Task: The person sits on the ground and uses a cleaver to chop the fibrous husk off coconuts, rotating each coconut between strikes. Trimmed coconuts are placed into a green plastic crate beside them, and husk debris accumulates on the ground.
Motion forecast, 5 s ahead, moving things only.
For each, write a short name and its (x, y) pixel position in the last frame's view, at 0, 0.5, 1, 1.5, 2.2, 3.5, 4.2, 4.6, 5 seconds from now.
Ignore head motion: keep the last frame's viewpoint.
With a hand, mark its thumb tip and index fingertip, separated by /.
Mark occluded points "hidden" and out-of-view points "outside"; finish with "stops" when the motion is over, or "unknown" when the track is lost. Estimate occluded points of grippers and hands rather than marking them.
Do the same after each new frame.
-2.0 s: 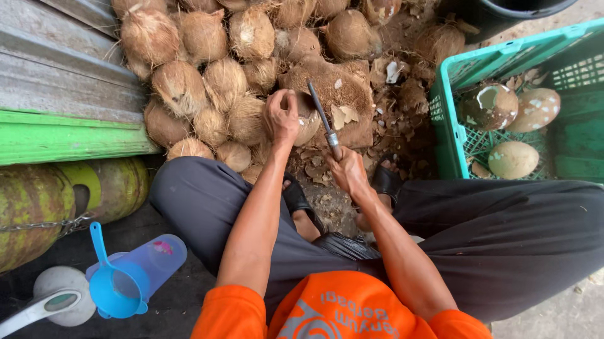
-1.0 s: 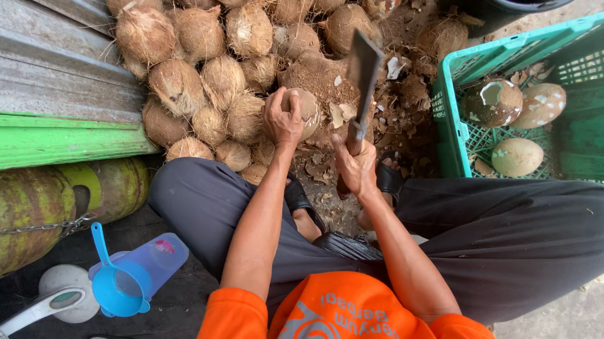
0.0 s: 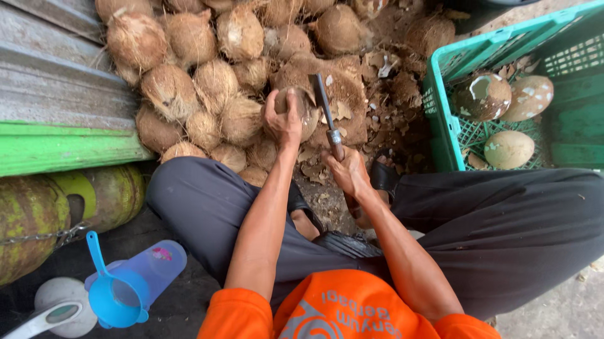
cleaver with wooden handle: (331, 124) (331, 127) (326, 133) (349, 109) (340, 112) (354, 117) (351, 118) (339, 124) (330, 128)
left hand: (291, 92)/(278, 89) (286, 96)/(277, 95) (289, 97)/(266, 99) (294, 96)/(284, 97) (291, 95)/(290, 99) (297, 102)/(289, 99) (303, 107)/(283, 97) (289, 103)/(273, 91) (287, 92)/(275, 97)
right hand: (323, 153)/(330, 164) (325, 154)/(332, 165) (321, 159)/(331, 171) (336, 144)/(339, 155) (329, 148)/(336, 161) (336, 147)/(335, 153) (331, 145)/(334, 162) (328, 153)/(333, 159) (325, 157)/(331, 169)

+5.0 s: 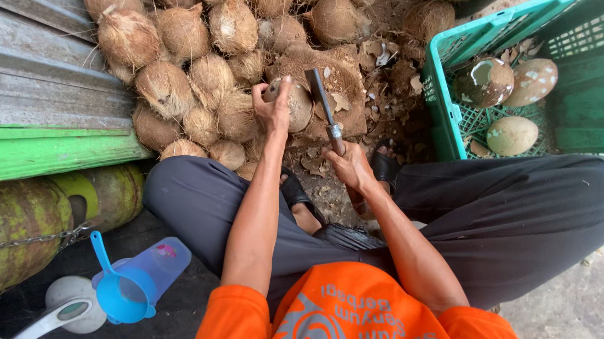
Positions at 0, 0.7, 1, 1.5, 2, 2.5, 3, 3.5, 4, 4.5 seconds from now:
cleaver with wooden handle: (329, 120) (337, 98) (334, 118) (326, 118) (326, 122) (329, 116) (324, 119) (334, 116) (320, 125) (327, 125)
dehusked light brown coconut: (288, 105) (292, 105) (291, 105) (286, 113) (286, 114) (290, 113) (292, 113) (288, 110) (287, 111) (273, 107)
left hand: (285, 84)/(273, 90) (286, 87)/(276, 80) (290, 81)/(277, 76) (275, 93)/(266, 95) (277, 95)/(269, 95) (281, 92)/(270, 93) (284, 88)/(273, 91) (280, 94)/(275, 87) (277, 94)/(268, 105) (244, 88)/(253, 99)
right hand: (325, 150)/(332, 161) (329, 137)/(334, 148) (331, 145)/(338, 150) (325, 146)/(334, 156) (328, 152)/(336, 158) (335, 148)/(337, 147) (328, 145)/(334, 157) (332, 150)/(339, 153) (319, 152)/(329, 161) (337, 146)/(346, 152)

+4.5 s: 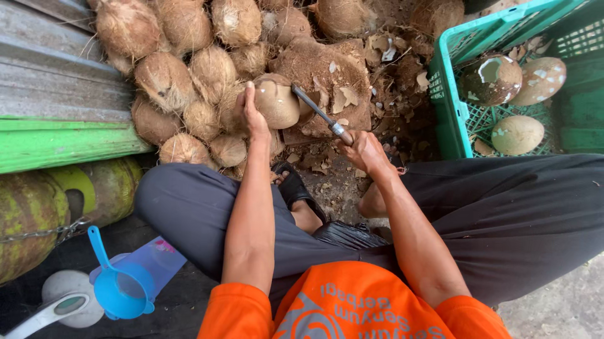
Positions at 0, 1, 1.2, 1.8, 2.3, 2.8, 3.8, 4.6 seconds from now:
cleaver with wooden handle: (328, 121) (341, 108) (409, 81) (349, 92) (344, 104) (328, 112) (331, 106) (326, 116)
dehusked light brown coconut: (275, 102) (266, 97) (294, 101) (295, 104) stops
left hand: (245, 82)/(254, 94) (282, 96)/(248, 76) (315, 113)/(291, 78) (288, 80)/(286, 81) (287, 83)/(286, 84) (286, 83)/(289, 87) (277, 80)/(282, 84) (292, 86)/(272, 89)
right hand: (339, 142)/(348, 149) (349, 136)/(356, 136) (388, 110)/(394, 115) (338, 126)/(347, 139) (334, 134)/(338, 141) (325, 138)/(334, 148) (326, 133)/(336, 147) (322, 137)/(327, 152)

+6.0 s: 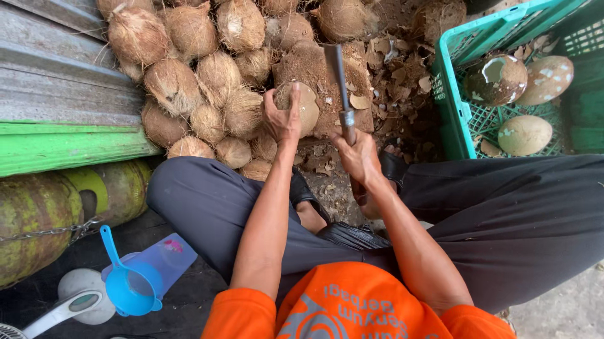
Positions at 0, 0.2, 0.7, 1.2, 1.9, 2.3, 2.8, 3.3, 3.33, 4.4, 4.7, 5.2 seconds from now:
cleaver with wooden handle: (343, 104) (328, 118) (332, 120) (333, 115) (333, 112) (331, 125) (358, 99) (330, 120) (330, 119) (351, 104) (337, 113) (340, 118)
left hand: (293, 90)/(277, 91) (293, 95)/(275, 95) (302, 93)/(283, 90) (288, 81)/(266, 80) (291, 84)/(281, 84) (290, 86)/(281, 85) (292, 91)/(277, 95) (280, 86)/(277, 102) (279, 86)/(277, 103) (288, 86)/(283, 89) (294, 84)/(285, 88) (297, 82)/(287, 86)
right hand: (335, 138)/(337, 143) (326, 145)/(332, 153) (336, 147)/(335, 149) (329, 145)/(338, 150) (329, 142)/(333, 152) (328, 151)/(335, 159) (341, 130)/(348, 142) (327, 150)/(333, 160) (327, 150)/(333, 160) (342, 139)/(345, 145) (336, 144)/(336, 149) (339, 146)/(341, 149)

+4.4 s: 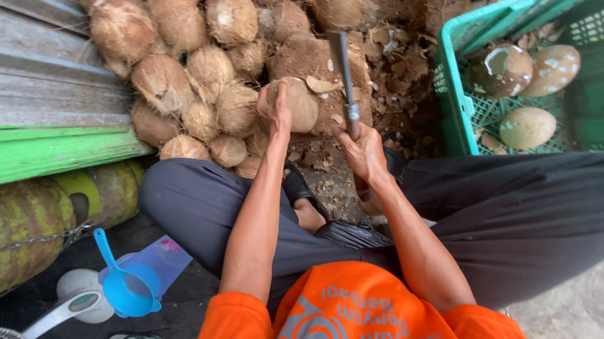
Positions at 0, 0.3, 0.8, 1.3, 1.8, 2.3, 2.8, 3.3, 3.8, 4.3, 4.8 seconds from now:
cleaver with wooden handle: (348, 96) (334, 106) (337, 111) (335, 112) (333, 122) (332, 108) (331, 113) (347, 95) (336, 98) (341, 101) (337, 106)
left hand: (283, 79)/(278, 81) (289, 76)/(280, 80) (292, 74)/(282, 78) (294, 74)/(283, 73) (279, 79)/(272, 81) (295, 83)/(281, 83) (293, 82)/(279, 79) (290, 79)/(278, 76) (287, 82)/(282, 83) (295, 88)/(288, 80) (290, 86)/(283, 78)
right hand: (340, 133)/(343, 139) (333, 139)/(334, 143) (336, 140)/(338, 142) (339, 140)/(346, 145) (330, 151)/(346, 158) (330, 142)/(331, 148) (330, 141)/(337, 148) (340, 133)/(348, 143) (328, 134)/(332, 144) (337, 137)/(341, 145) (333, 142)/(333, 147)

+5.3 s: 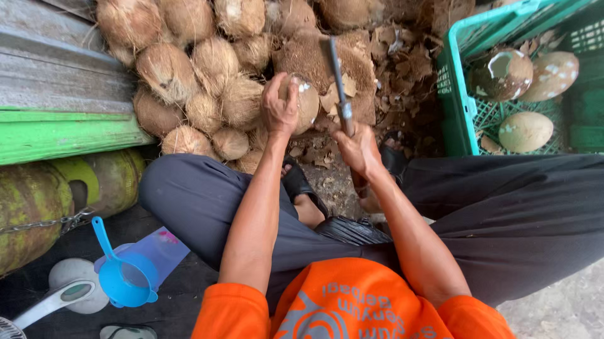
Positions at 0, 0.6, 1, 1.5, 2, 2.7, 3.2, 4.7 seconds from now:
cleaver with wooden handle: (343, 98) (331, 116) (333, 105) (348, 101) (332, 110) (339, 111) (349, 110) (337, 108)
dehusked light brown coconut: (294, 105) (291, 102) (295, 103) (291, 98) (299, 102) (305, 105) (303, 103) (472, 77)
left hand: (295, 80)/(284, 71) (296, 84)/(278, 75) (296, 81)/(278, 76) (315, 98)/(278, 75) (291, 79)/(286, 82) (302, 84)/(290, 81) (301, 82)/(295, 74) (496, 101)/(524, 68)

